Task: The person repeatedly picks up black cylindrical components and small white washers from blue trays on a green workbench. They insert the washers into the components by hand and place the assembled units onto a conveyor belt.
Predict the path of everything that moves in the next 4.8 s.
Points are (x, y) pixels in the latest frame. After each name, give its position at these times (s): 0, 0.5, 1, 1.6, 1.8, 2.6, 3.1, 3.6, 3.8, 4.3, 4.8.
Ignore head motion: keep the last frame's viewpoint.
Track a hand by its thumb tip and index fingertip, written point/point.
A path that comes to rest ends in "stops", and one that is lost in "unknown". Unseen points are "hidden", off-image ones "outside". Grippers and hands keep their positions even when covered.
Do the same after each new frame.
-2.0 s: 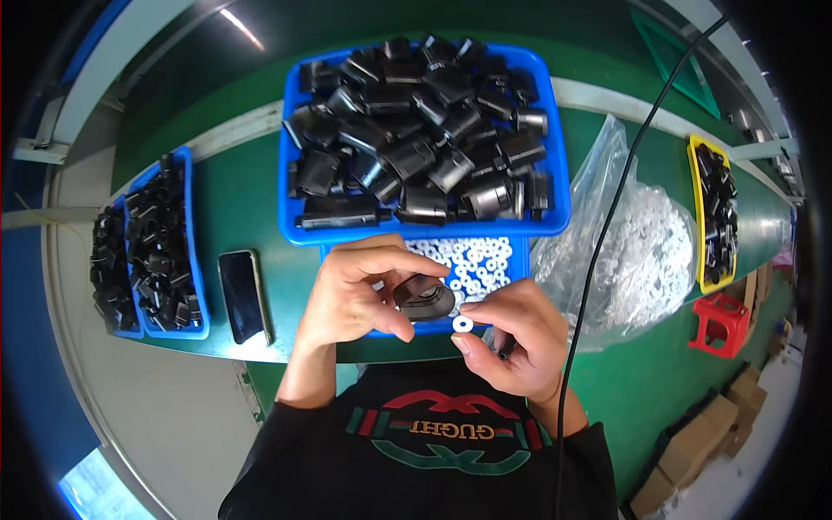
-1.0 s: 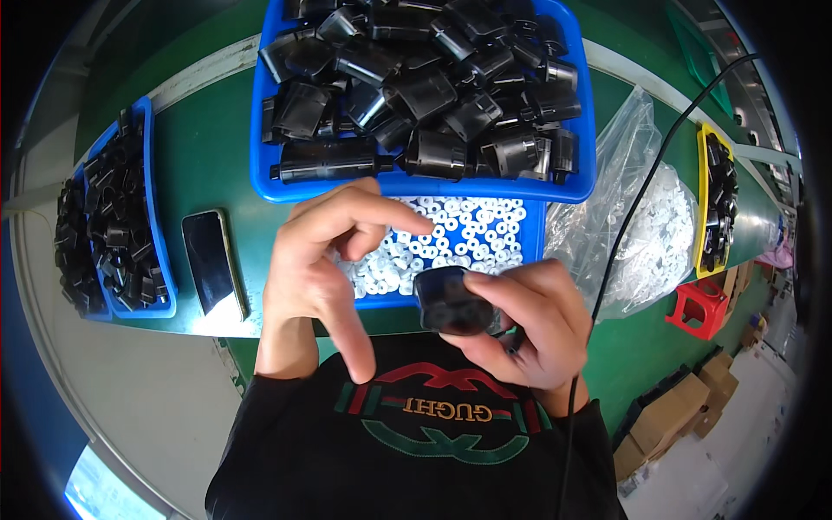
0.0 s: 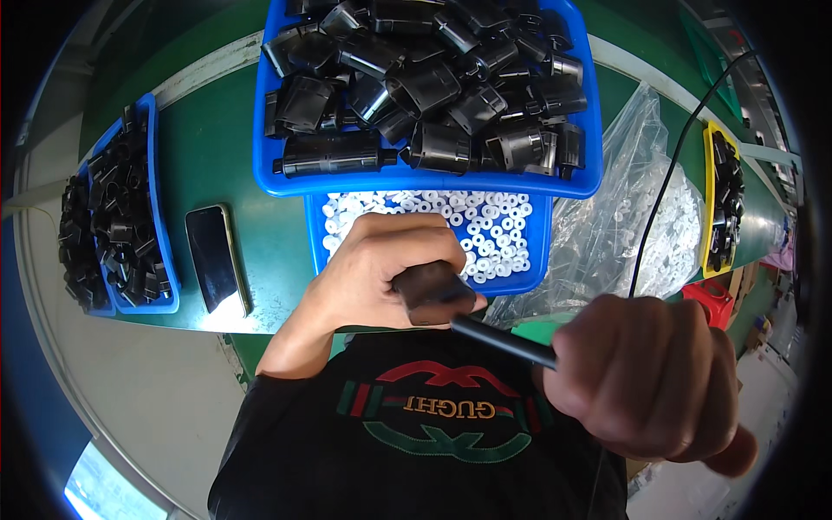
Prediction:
black cylindrical component: (433, 292) (443, 282) (436, 283) (386, 283) (303, 230) outside stops
black cylindrical component: hidden hidden hidden hidden hidden hidden (296, 114) (304, 98) (293, 117) (295, 179) (418, 218)
thin black rod tool: (510, 343) (471, 278) hidden hidden hidden (532, 265) (545, 270) (551, 271) hidden hidden hidden
small white washer: hidden hidden hidden hidden hidden hidden hidden hidden hidden (478, 267) (507, 267)
left hand: (450, 310)/(453, 269) (464, 305)/(457, 266) (457, 308)/(450, 268) (413, 271)/(405, 259) (353, 277)/(310, 199) (237, 12)/outside (312, 137)/(301, 92) (316, 110)/(298, 60) (306, 121)/(285, 81) (242, 189)/(268, 128) (420, 253)/(439, 160)

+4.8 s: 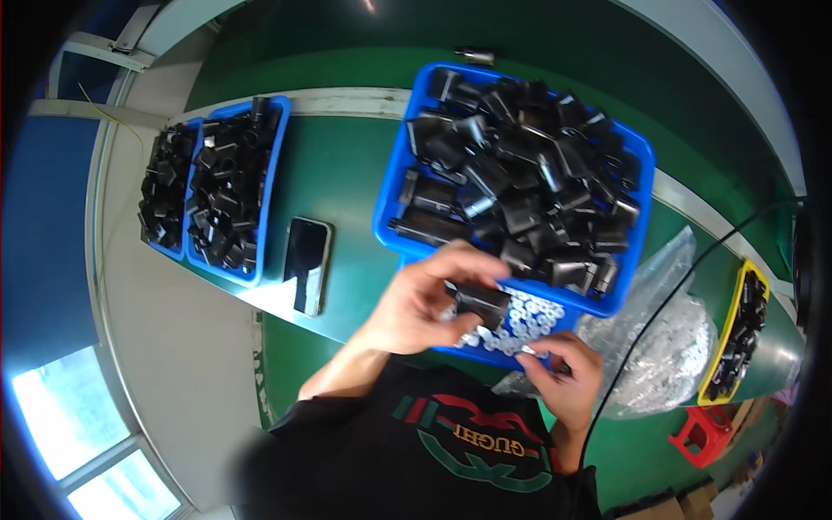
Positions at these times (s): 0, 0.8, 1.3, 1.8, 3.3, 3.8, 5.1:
black cylindrical component: (480, 304) (495, 317) (522, 327) (537, 333) (521, 352) (507, 335) (448, 312)
small white washer: (528, 350) (496, 314) hidden hidden hidden hidden hidden
left hand: (472, 325)/(504, 272) (479, 330)/(499, 295) (503, 338)/(515, 306) (484, 323)/(496, 292) (541, 360)/(544, 338) (529, 348)/(528, 328) (475, 296)/(467, 291)
right hand: (520, 357)/(531, 345) (478, 352)/(513, 311) (494, 339)/(542, 292) (513, 337)/(556, 294) (563, 425)/(576, 441) (548, 394)/(564, 409) (551, 366)/(551, 367)

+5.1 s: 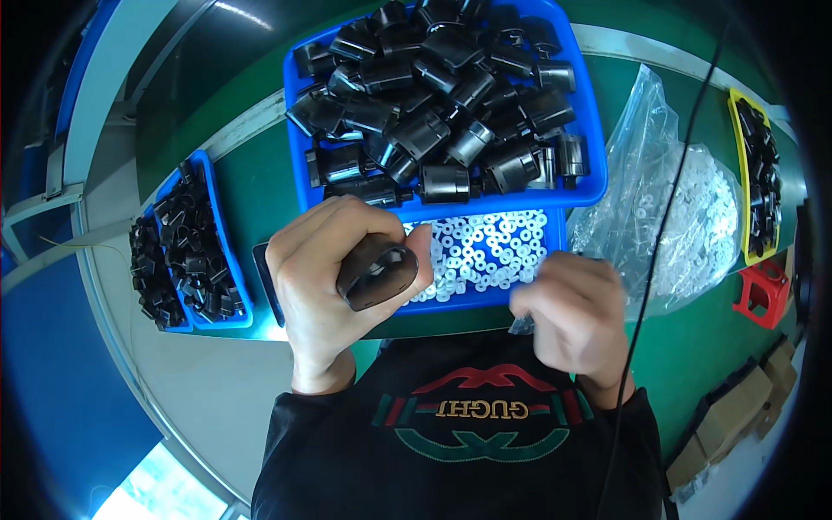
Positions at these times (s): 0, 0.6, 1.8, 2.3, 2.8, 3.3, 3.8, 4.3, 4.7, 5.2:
black cylindrical component: (377, 272) (303, 182) (282, 29) stops
black cylindrical component: hidden hidden (345, 47) (294, 204) (457, 251) (481, 289) (475, 293) (503, 300) (506, 308) (497, 292)
thin black rod tool: hidden (583, 269) (581, 260) (579, 279) (575, 311) (556, 332) (547, 319) (534, 301) (526, 303) hidden
small white washer: hidden hidden hidden (479, 259) (515, 298) hidden hidden hidden hidden hidden
left hand: (408, 242)/(390, 241) (284, 201)/(314, 158) (342, 73)/(356, 39) (284, 208)/(291, 153) (466, 295)/(449, 221) (493, 329)/(464, 279) (489, 312)/(508, 276) (538, 300)/(517, 274) (543, 313)/(525, 283) (530, 287)/(508, 265)
right hand: (548, 287)/(546, 288) (498, 270)/(502, 258) (504, 262)/(496, 248) (491, 270)/(488, 256) (495, 324)/(511, 283) (479, 323)/(500, 269) (542, 337)/(544, 314) (585, 395)/(606, 410) (558, 380)/(597, 399) (535, 336)/(578, 361)

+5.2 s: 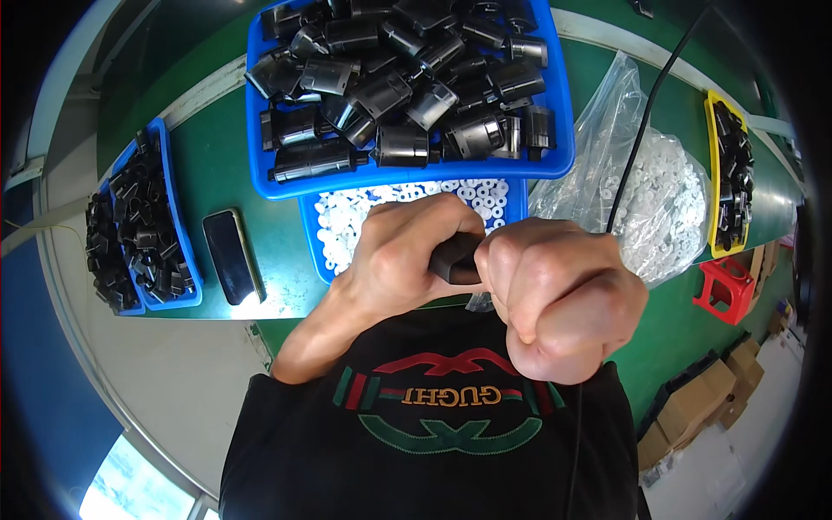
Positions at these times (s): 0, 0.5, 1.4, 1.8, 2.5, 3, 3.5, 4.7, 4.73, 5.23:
black cylindrical component: (456, 259) (298, 226) (255, 8) outside stops
black cylindrical component: hidden hidden (291, 41) (297, 31) (392, 221) (427, 253) (435, 259) (432, 265) (430, 264) (448, 274)
thin black rod tool: hidden hidden (556, 256) (559, 255) (546, 274) (527, 302) (523, 298) (522, 238) (528, 248) (467, 255)
small white washer: hidden hidden hidden hidden (484, 228) (429, 248) hidden hidden hidden hidden
left hand: (491, 258)/(468, 233) (362, 197)/(332, 189) (260, 24)/(252, 5) (272, 27)/(271, 14) (398, 232)/(395, 182) (435, 280)/(418, 204) (427, 293)/(417, 201) (454, 275)/(463, 238) (457, 269)/(458, 241) (478, 279)/(467, 250)
right hand: (499, 306)/(549, 332) (500, 268)/(498, 263) (467, 235)/(471, 223) (473, 238)/(472, 222) (487, 235)/(492, 217) (435, 298)/(446, 237) (437, 297)/(449, 240) (531, 337)/(532, 338) (562, 354)/(559, 364) (499, 335)/(552, 342)

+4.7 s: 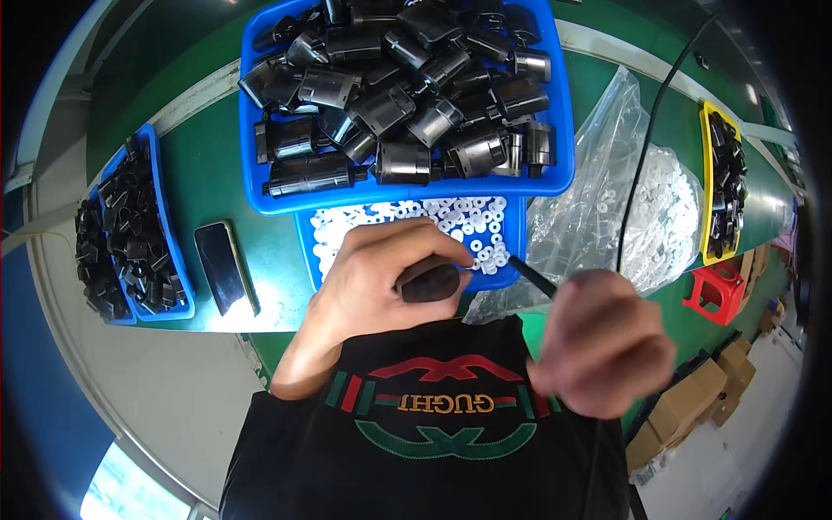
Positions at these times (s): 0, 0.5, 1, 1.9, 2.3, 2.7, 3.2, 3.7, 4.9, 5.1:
black cylindrical component: (428, 279) (449, 290) (453, 285) (435, 297) (441, 307) (436, 322) (266, 247) (190, 55) outside outside
black cylindrical component: hidden hidden hidden hidden hidden hidden hidden hidden (326, 109) (336, 173)
thin black rod tool: (536, 278) (477, 287) hidden hidden (484, 316) hidden hidden hidden hidden hidden
left hand: (458, 289)/(460, 261) (479, 299)/(468, 271) (483, 293)/(467, 257) (476, 287)/(459, 267) (479, 305)/(469, 274) (480, 304)/(470, 285) (327, 236)/(307, 212) (208, 56)/(191, 40) (324, 130)/(335, 76) (328, 207)/(336, 150)
right hand: (567, 381)/(563, 390) (508, 366)/(558, 371) (477, 321)/(520, 340) (495, 394)/(524, 389) (554, 423)/(578, 423) (509, 401)/(540, 411) (532, 326)/(545, 336) (455, 262)/(457, 246) (466, 251)/(472, 249) (466, 250)/(467, 247)

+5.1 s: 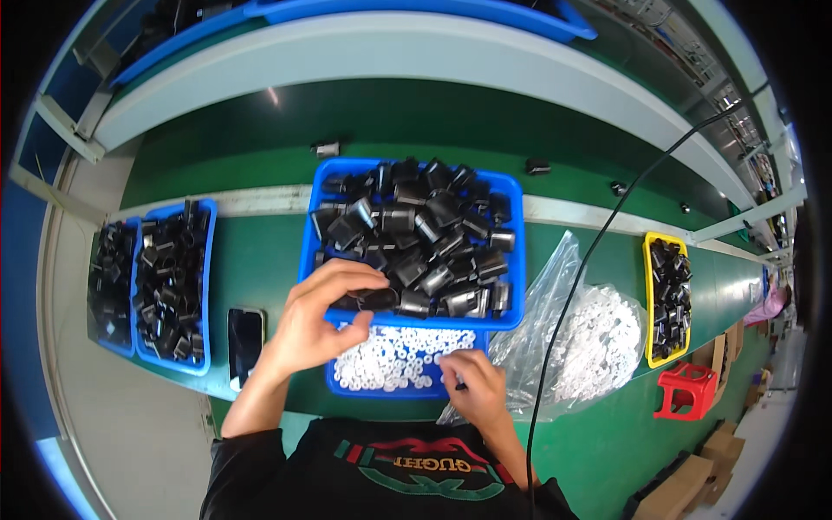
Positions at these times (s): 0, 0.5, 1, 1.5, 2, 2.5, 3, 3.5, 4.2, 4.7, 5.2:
black cylindrical component: (374, 299) (417, 368) (425, 376) (439, 375) (412, 387) (430, 391) (432, 391) (423, 382) (316, 292) (307, 135) hidden
thin black rod tool: hidden (474, 398) (471, 398) (478, 401) (475, 362) (444, 371) (446, 370) (480, 371) (509, 372) (496, 371) (497, 371)
small white washer: (439, 359) (437, 385) hidden hidden hidden hidden hidden hidden (309, 292) hidden hidden
left hand: (364, 320)/(379, 286) (401, 381)/(419, 322) (402, 396)/(414, 328) (386, 385)/(395, 353) (431, 398)/(427, 377) (439, 399)/(439, 375) (446, 398)/(442, 373) (438, 385)/(430, 364) (342, 303)/(325, 282) (322, 145)/(303, 131) (400, 161)/(386, 137)
right hand: (443, 366)/(445, 362) (420, 402)/(432, 367) (423, 402)/(432, 361) (436, 396)/(443, 366) (490, 410)/(491, 412) (456, 432)/(489, 419) (450, 433)/(488, 418) (451, 401)/(478, 408) (449, 372)/(449, 355) (429, 370)/(435, 361) (429, 370)/(440, 370)

